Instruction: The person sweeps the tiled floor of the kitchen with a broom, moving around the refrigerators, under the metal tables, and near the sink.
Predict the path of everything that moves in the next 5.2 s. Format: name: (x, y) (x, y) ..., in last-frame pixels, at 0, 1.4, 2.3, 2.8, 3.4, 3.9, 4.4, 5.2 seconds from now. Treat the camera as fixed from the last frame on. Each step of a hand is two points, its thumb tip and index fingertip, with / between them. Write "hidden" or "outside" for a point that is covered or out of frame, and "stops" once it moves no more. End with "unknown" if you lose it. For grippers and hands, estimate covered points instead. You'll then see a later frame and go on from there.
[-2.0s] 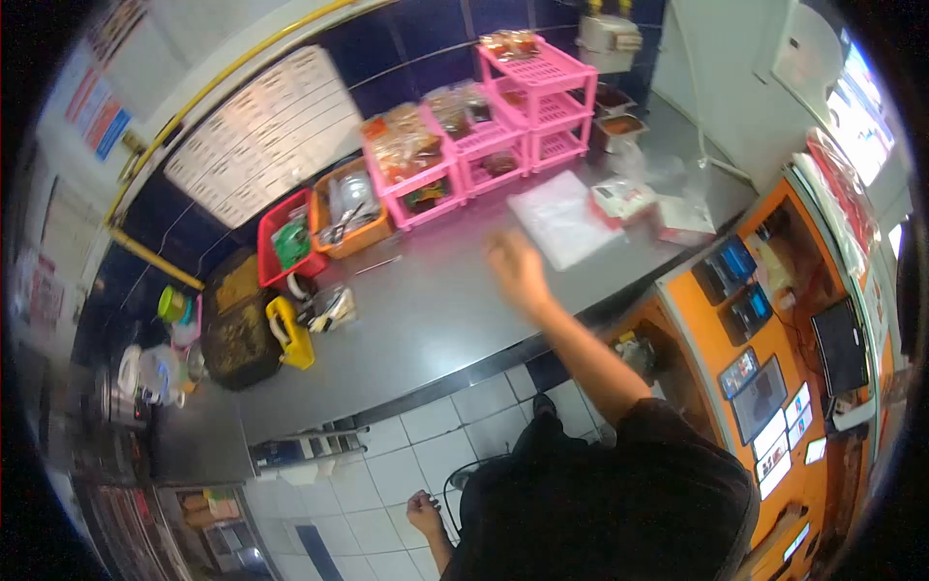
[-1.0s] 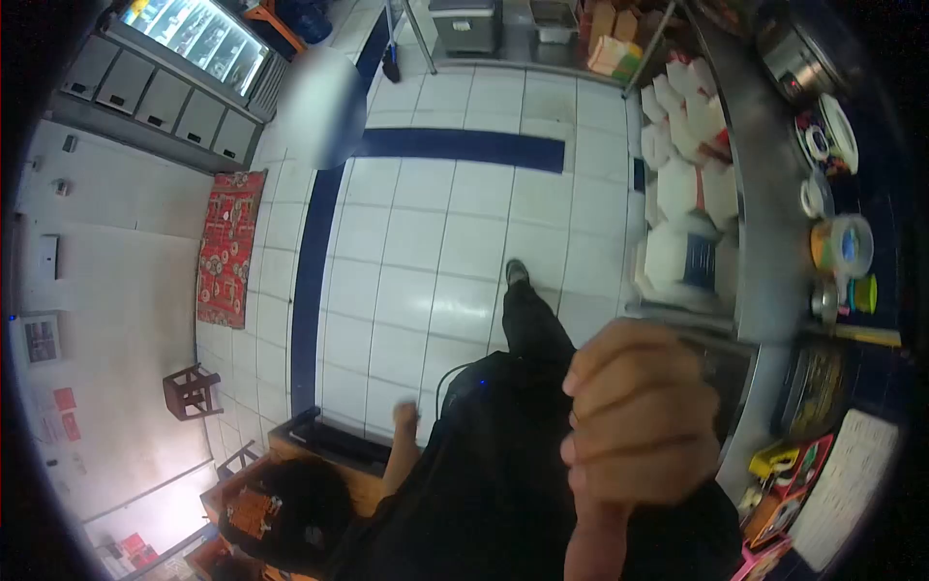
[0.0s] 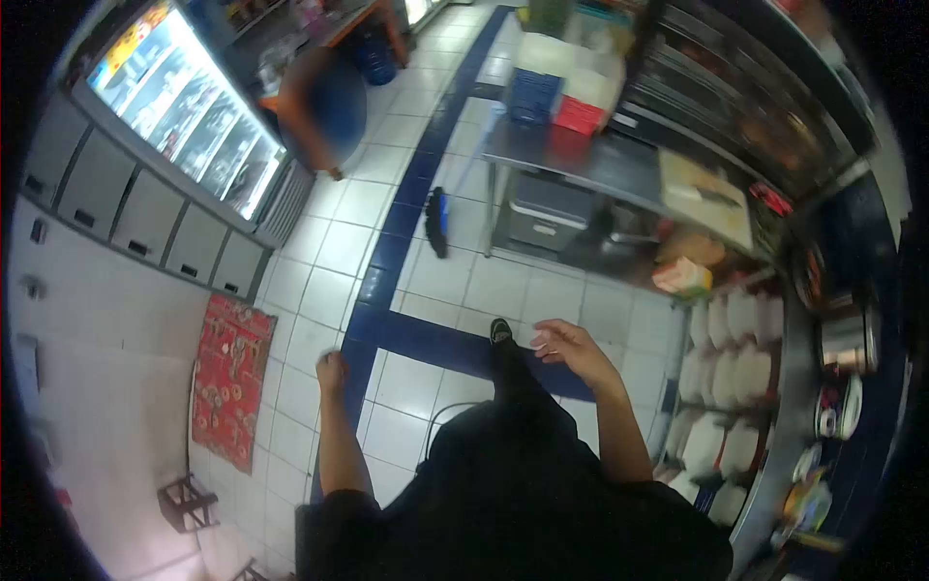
blue broom with black bristles: (456, 186) (445, 114) (441, 42) (450, 37) (485, 7) outside outside outside
left hand: (335, 346)/(341, 349) (417, 20)/(421, 29) outside outside outside outside outside outside
right hand: (539, 335)/(531, 330) (420, 35)/(424, 35) (491, 35)/(492, 42) outside outside outside outside outside

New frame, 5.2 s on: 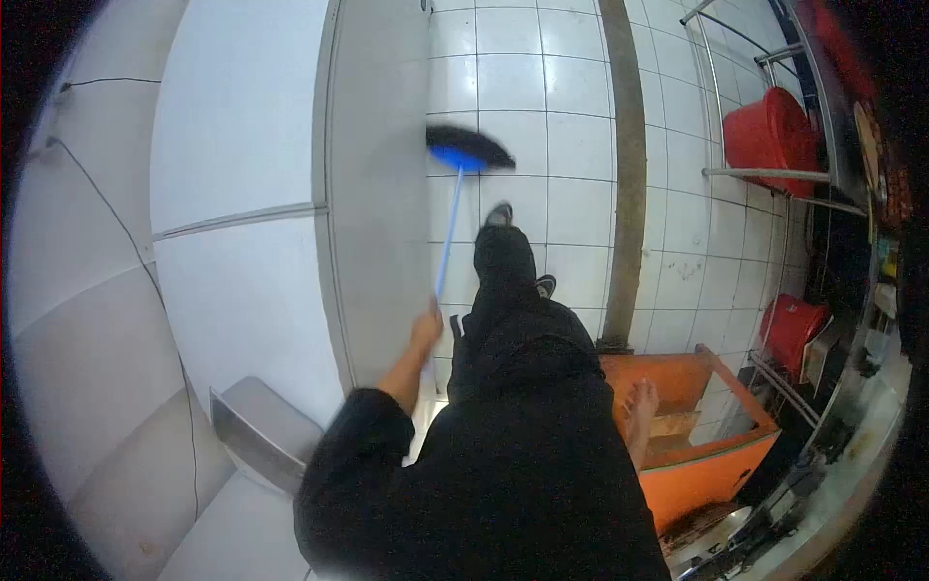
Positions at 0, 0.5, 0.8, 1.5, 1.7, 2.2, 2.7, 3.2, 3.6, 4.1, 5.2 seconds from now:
blue broom with black bristles: (454, 215) (511, 24) outside (626, 114) (674, 173) (558, 108) (678, 246) (772, 242) (740, 227) (781, 239) (763, 208)
left hand: (438, 306)/(431, 291) (474, 60)/(478, 55) (450, 42)/(453, 26) (589, 159)/(601, 160) (620, 175)/(630, 177) (543, 119)/(537, 123) (657, 248)/(651, 247) (755, 236)/(757, 232) (716, 205)/(715, 202) (761, 225)/(760, 221) (743, 200)/(741, 194)
right hand: (641, 378)/(640, 374) (601, 349)/(600, 350) (573, 348)/(565, 353) (504, 323)/(497, 324) (528, 327)/(528, 326) (496, 348)/(492, 346) (558, 372)/(552, 366) (532, 368)/(524, 361) (576, 340)/(565, 338) (616, 349)/(602, 347) (569, 329)/(553, 327)

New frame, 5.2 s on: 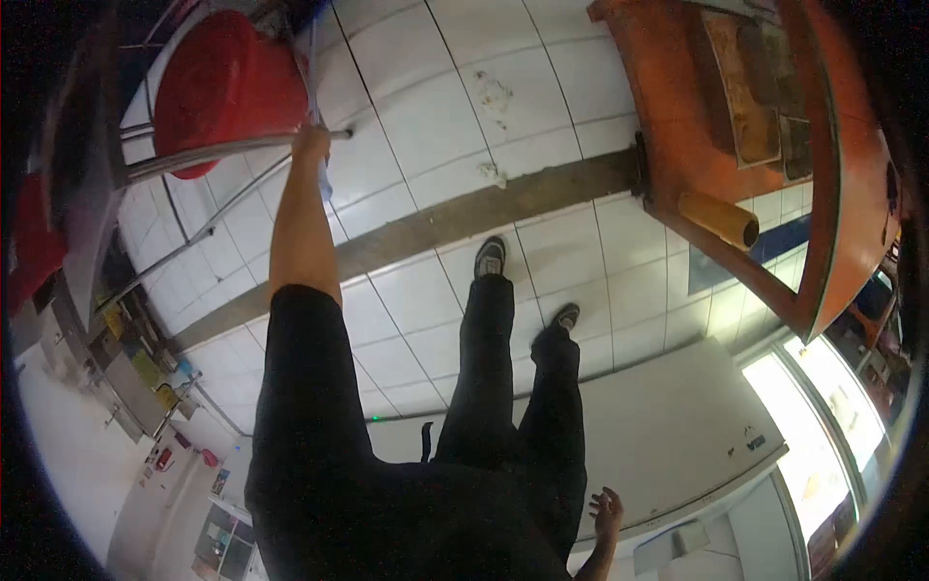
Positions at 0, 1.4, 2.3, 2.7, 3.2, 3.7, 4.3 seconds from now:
blue broom with black bristles: (312, 80) (387, 88) (510, 213) (448, 401) (571, 359) (512, 470) (511, 465)
left hand: (331, 130)/(325, 131) (372, 182)/(365, 163) (418, 311)/(426, 276) (373, 457)/(382, 435) (499, 395)/(511, 373) (407, 526)/(416, 508) (468, 476)/(474, 465)
right hand: (603, 491)/(604, 486) (587, 502)/(586, 497) (556, 499)/(554, 491) (556, 479)/(552, 472) (519, 515)/(516, 508) (519, 493)/(514, 486) (509, 512)/(507, 507)

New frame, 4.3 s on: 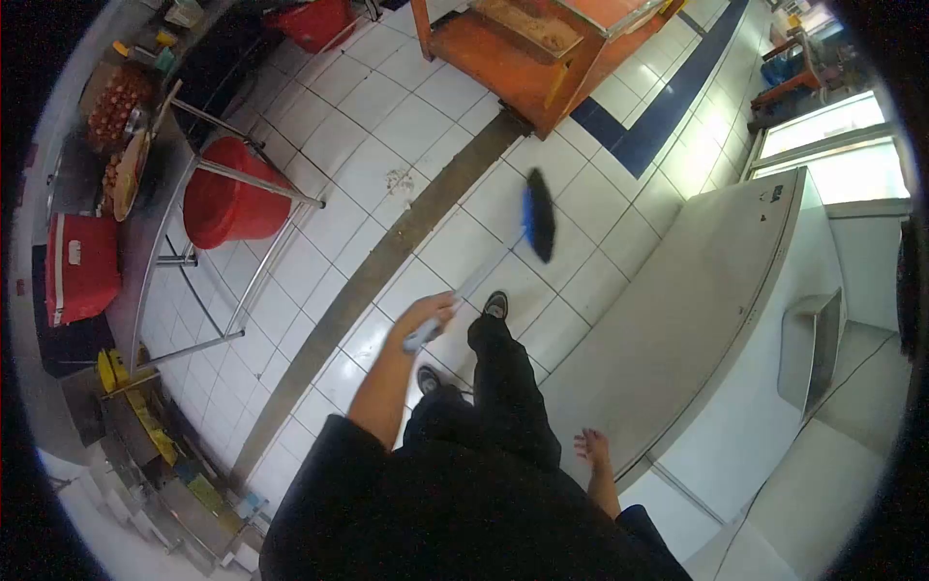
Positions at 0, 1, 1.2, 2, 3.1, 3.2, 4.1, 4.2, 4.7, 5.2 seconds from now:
blue broom with black bristles: (486, 269) (422, 408) (367, 401) (378, 487) (362, 500) (350, 481) (254, 422) (229, 428) (209, 380) (206, 423)
left hand: (451, 300)/(457, 294) (376, 434)/(381, 429) (342, 444)/(349, 439) (397, 497)/(400, 498) (379, 509)/(378, 513) (363, 501)/(362, 504) (282, 458)/(279, 452) (250, 477)/(246, 464) (227, 424)/(223, 412) (225, 489)/(223, 476)
right hand: (585, 422)/(583, 423) (613, 483)/(637, 479) (626, 463)/(655, 459) (595, 444)/(628, 435) (533, 433)/(542, 422) (494, 415)/(502, 403) (426, 466)/(437, 462) (378, 429)/(386, 425) (419, 468)/(426, 467) (351, 421)/(360, 415)

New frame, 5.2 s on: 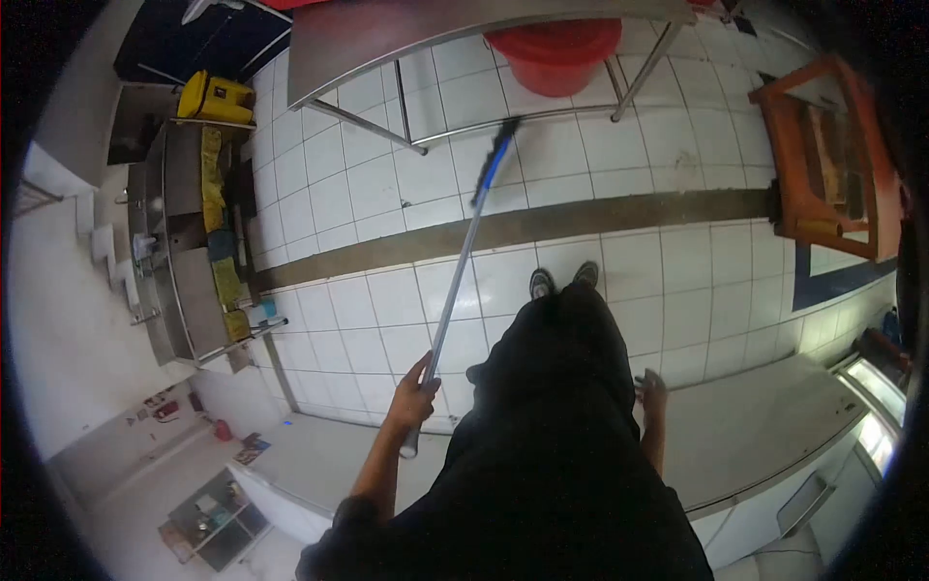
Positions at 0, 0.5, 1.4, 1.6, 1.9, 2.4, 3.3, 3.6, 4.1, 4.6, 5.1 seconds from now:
blue broom with black bristles: (460, 269) (418, 90) (402, 95) (434, 118) (428, 145) (396, 280) (566, 242) (531, 274) (490, 277) (646, 229) (516, 291)
left hand: (437, 381)/(431, 355) (420, 116)/(418, 115) (371, 133)/(375, 121) (410, 149)/(416, 137) (362, 191)/(377, 162) (364, 311)/(367, 307) (540, 285)/(545, 258) (458, 334)/(463, 299) (487, 291)/(483, 298) (604, 264)/(612, 249) (478, 245)/(492, 253)
right hand: (648, 372)/(645, 367) (640, 384)/(638, 387) (518, 382)/(517, 382) (495, 407)/(493, 405) (507, 399)/(515, 392) (553, 411)/(550, 405) (486, 446)/(485, 443) (560, 422)/(559, 419) (534, 434)/(527, 432) (519, 437)/(517, 432) (441, 356)/(444, 353)

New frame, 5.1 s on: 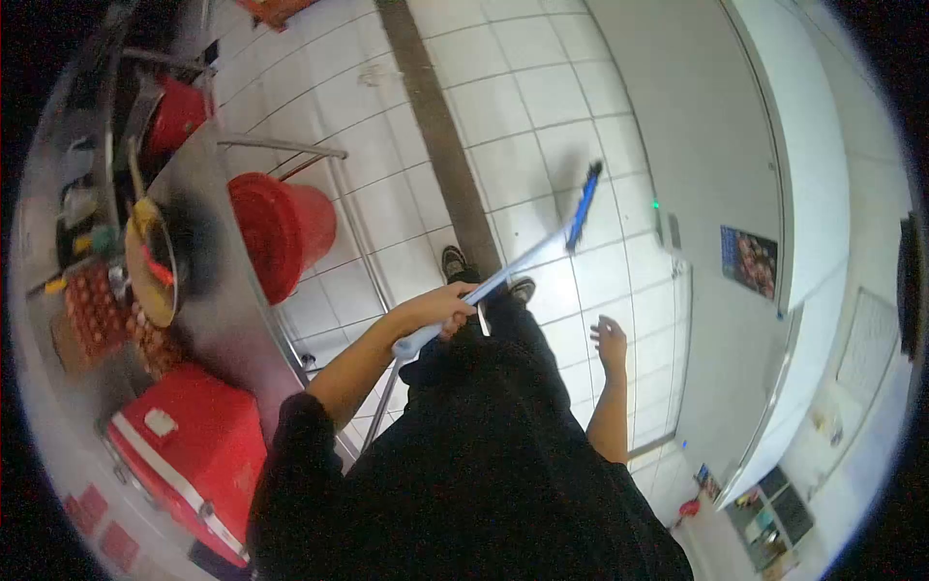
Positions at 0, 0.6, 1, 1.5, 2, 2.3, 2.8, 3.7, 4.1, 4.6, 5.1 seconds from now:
blue broom with black bristles: (520, 261) (452, 219) (539, 212) (667, 298) (546, 96) (449, 75) (519, 3) (520, 158) (450, 141) (553, 375) (489, 455)
left hand: (475, 311)/(484, 290) (399, 255)/(406, 232) (479, 276)/(478, 241) (648, 292)/(646, 293) (485, 99)/(486, 104) (409, 121)/(407, 120) (504, 26)/(499, 31) (600, 231)/(577, 222) (506, 179)/(494, 174) (645, 377)/(630, 379) (549, 457)/(541, 454)
right hand: (602, 318)/(600, 312) (525, 449)/(527, 447) (614, 401)/(608, 397) (667, 365)/(660, 361) (649, 314)/(644, 314) (688, 217)/(680, 217) (674, 82)/(673, 92) outside/(547, 3) (562, 44)/(559, 46) (490, 141)/(493, 143) (372, 516)/(368, 514)

